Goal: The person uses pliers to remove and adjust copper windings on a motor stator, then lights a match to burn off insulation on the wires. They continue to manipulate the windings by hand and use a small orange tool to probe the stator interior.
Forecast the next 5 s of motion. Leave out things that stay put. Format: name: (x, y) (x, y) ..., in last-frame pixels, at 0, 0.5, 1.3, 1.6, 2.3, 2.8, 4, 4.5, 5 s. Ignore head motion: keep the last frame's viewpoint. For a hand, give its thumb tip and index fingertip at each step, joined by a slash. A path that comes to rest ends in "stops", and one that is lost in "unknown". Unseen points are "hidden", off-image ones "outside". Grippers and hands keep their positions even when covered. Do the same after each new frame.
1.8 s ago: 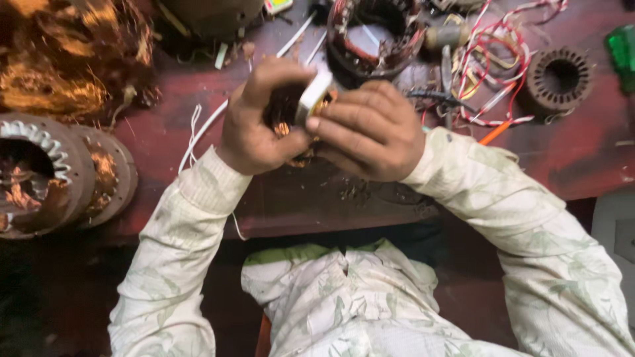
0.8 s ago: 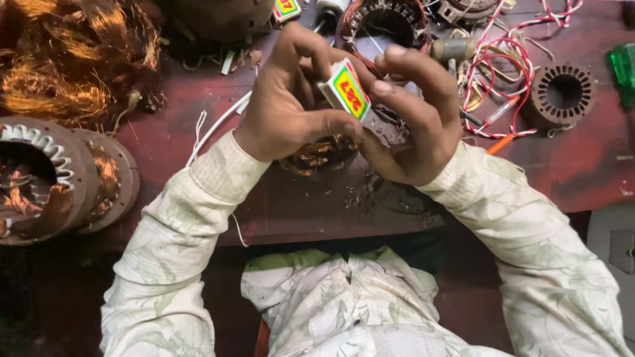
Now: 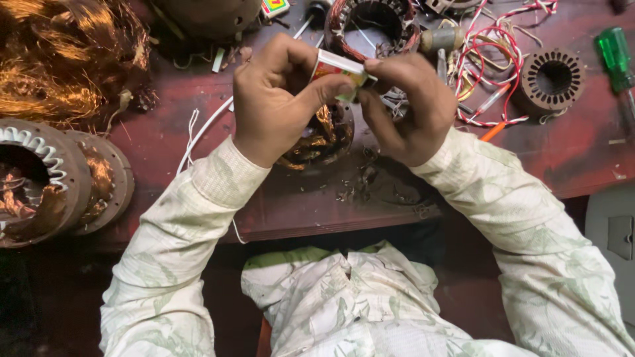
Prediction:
colorful matchbox: (339, 73) (336, 73) (341, 64) (347, 69) (344, 64) (338, 84) (342, 82) (318, 58) (275, 65)
wooden matchstick: hidden hidden hidden hidden (369, 98) (371, 88) hidden (405, 76) (372, 105)
left hand: (344, 81)/(317, 70) (338, 69)/(317, 64) (344, 93)/(328, 65) (346, 97)/(331, 68) (343, 93)/(331, 22) (355, 122)/(347, 48) (354, 113)/(337, 76) (330, 82)/(313, 56) unknown
right hand: (367, 87)/(376, 56) (347, 99)/(371, 65) (373, 72)/(374, 59) (382, 74)/(390, 65) (387, 97)/(393, 86) (378, 94)/(384, 77) (405, 106)/(406, 100) (417, 60)/(415, 54) (378, 98)/(370, 99)

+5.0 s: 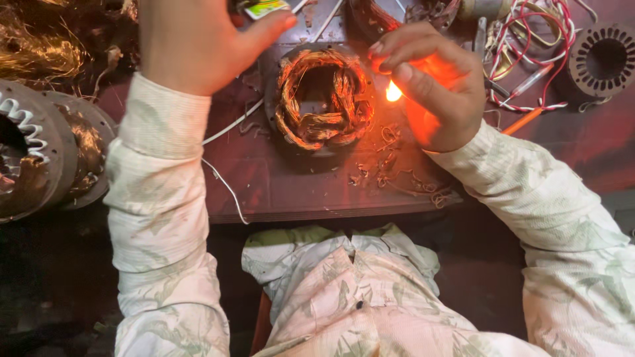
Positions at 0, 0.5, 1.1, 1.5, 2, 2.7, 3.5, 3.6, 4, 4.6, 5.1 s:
colorful matchbox: (285, 27) (250, 30) (246, 36) stops
wooden matchstick: (394, 83) (389, 87) (383, 85) (378, 84) (371, 89) (367, 81) (337, 127) (339, 129) (334, 140) (335, 139) (340, 140)
right hand: (403, 76)/(392, 75) (400, 77)/(387, 73) (405, 77)/(396, 61) (392, 66)/(389, 61) (391, 67)/(387, 60) (398, 69)/(402, 58) (355, 128)/(356, 113) (358, 128)/(360, 113) (354, 146)/(357, 128) (352, 147)/(354, 127) (356, 139)/(357, 124)

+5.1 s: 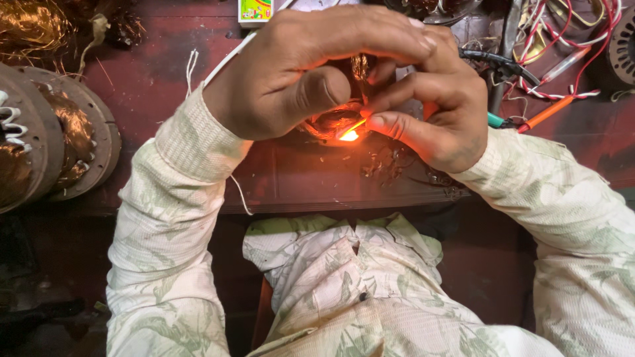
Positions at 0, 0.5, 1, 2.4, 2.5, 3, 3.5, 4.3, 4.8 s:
wooden matchstick: (354, 128) (374, 239) hidden hidden hidden hidden hidden hidden hidden
small stator with copper windings: (341, 87) (341, 87) (341, 87) (341, 92) (342, 93) (341, 89) (340, 93) (336, 85) (339, 66)
left hand: (323, 100)/(404, 52) outside (325, 110)/(353, 72) (337, 62)/(359, 33) (338, 63)/(359, 33) (336, 62)/(357, 32) (339, 62)/(359, 35) (303, 100)/(316, 53) (336, 143)/(332, 71)
right hand: (372, 127)/(374, 110) (428, 226)/(436, 215) (447, 103)/(447, 81) (441, 78)/(436, 60) (421, 87)/(414, 67) (416, 79)/(420, 71) (396, 95)/(409, 76) (443, 60)/(462, 60) (452, 63)/(462, 49)

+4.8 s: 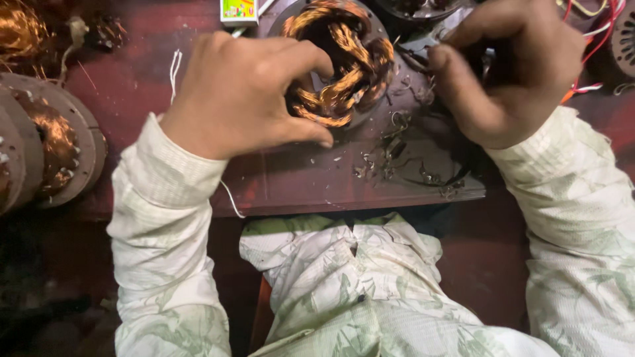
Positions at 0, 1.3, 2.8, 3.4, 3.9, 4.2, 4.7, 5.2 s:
small stator with copper windings: (332, 63) (334, 57) (344, 54) (365, 53) (356, 55) (356, 51) (360, 22) (344, 41)
orange test probe: (568, 96) (568, 96) (568, 96) (568, 96) (547, 89) (534, 76) (493, 32) (560, 37)
clear tester probe with indicator light: (570, 61) (570, 61) (570, 61) (570, 61) (514, 65) (474, 68) (414, 72) (464, 108)
left hand: (331, 143)/(325, 69) (338, 139)/(328, 70) (342, 135)/(337, 57) (332, 72)/(316, 8) (355, 119)/(332, 50) (363, 98)/(343, 43) (387, 107)/(390, 34) (378, 129)/(391, 88)
right hand: (453, 58)/(464, 43) (431, 64)/(432, 50) (632, 43)/outside (549, 115)/(550, 70) (553, 92)/(552, 71) (524, 97)/(529, 69) (444, 90)/(430, 56) (471, 136)/(447, 103)

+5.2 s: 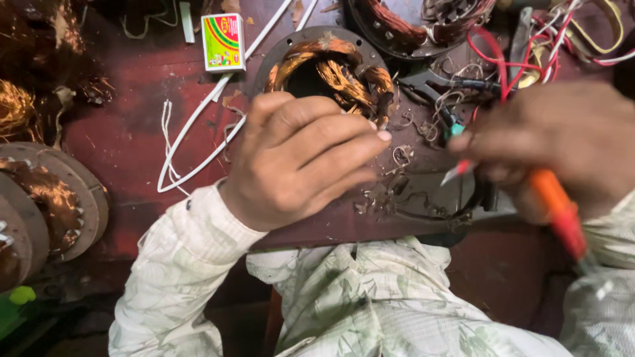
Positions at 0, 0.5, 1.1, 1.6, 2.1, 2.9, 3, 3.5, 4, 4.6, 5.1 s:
small stator with copper windings: (323, 87) (330, 99) (331, 97) (329, 94) (325, 96) (323, 98) (324, 98) (325, 96) (328, 94) stops
orange test probe: (559, 208) (426, 183) (424, 188) (431, 171) (427, 157) (425, 174) (426, 176) (428, 174) (518, 50) (473, 45) (425, 52)
clear tester probe with indicator light: (460, 170) (394, 155) (395, 157) (397, 157) (395, 155) (394, 162) (394, 164) (396, 162) (415, 167) stops
left hand: (369, 175)/(379, 141) (370, 160)/(379, 142) (366, 161)/(383, 153) (361, 163)/(378, 153) (365, 160)/(371, 145) (362, 165)/(372, 147) (363, 166)/(376, 150) (359, 171)/(373, 162) (370, 164)/(366, 161) (375, 170)/(371, 167) (372, 168)/(370, 168)
right hand: (472, 185)/(444, 150) (411, 163)/(403, 139) (412, 167)/(398, 143) (414, 159)/(397, 144) (420, 152)/(393, 144) (415, 163)/(392, 150) (415, 163)/(392, 151) (412, 164)/(392, 151) (467, 90)/(483, 35) (471, 69)/(477, 42) (445, 82)/(441, 57)

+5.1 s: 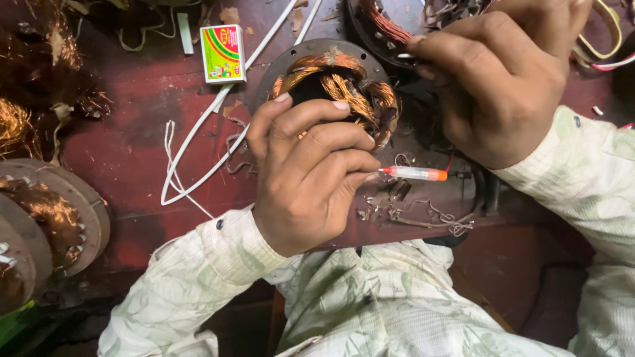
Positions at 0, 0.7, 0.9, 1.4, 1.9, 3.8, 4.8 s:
small stator with copper windings: (327, 99) (325, 97) (324, 97) (325, 99) (323, 98) (324, 118) (328, 95)
orange test probe: (415, 57) (398, 76) (400, 76) (399, 78) (441, 174) hidden outside
clear tester probe with indicator light: (414, 173) (413, 174) (414, 175) (415, 175) (401, 162) hidden outside
left hand: (369, 170)/(367, 171) (372, 171)/(369, 169) (372, 169)/(369, 169) (372, 171)/(368, 170) (371, 165)/(366, 160) (266, 52)/(244, 30) (325, 87)/(284, 57)
right hand: (439, 82)/(434, 58) (421, 90)/(418, 65) (423, 91)/(418, 68) (415, 90)/(423, 69) (407, 179)/(408, 140) unknown

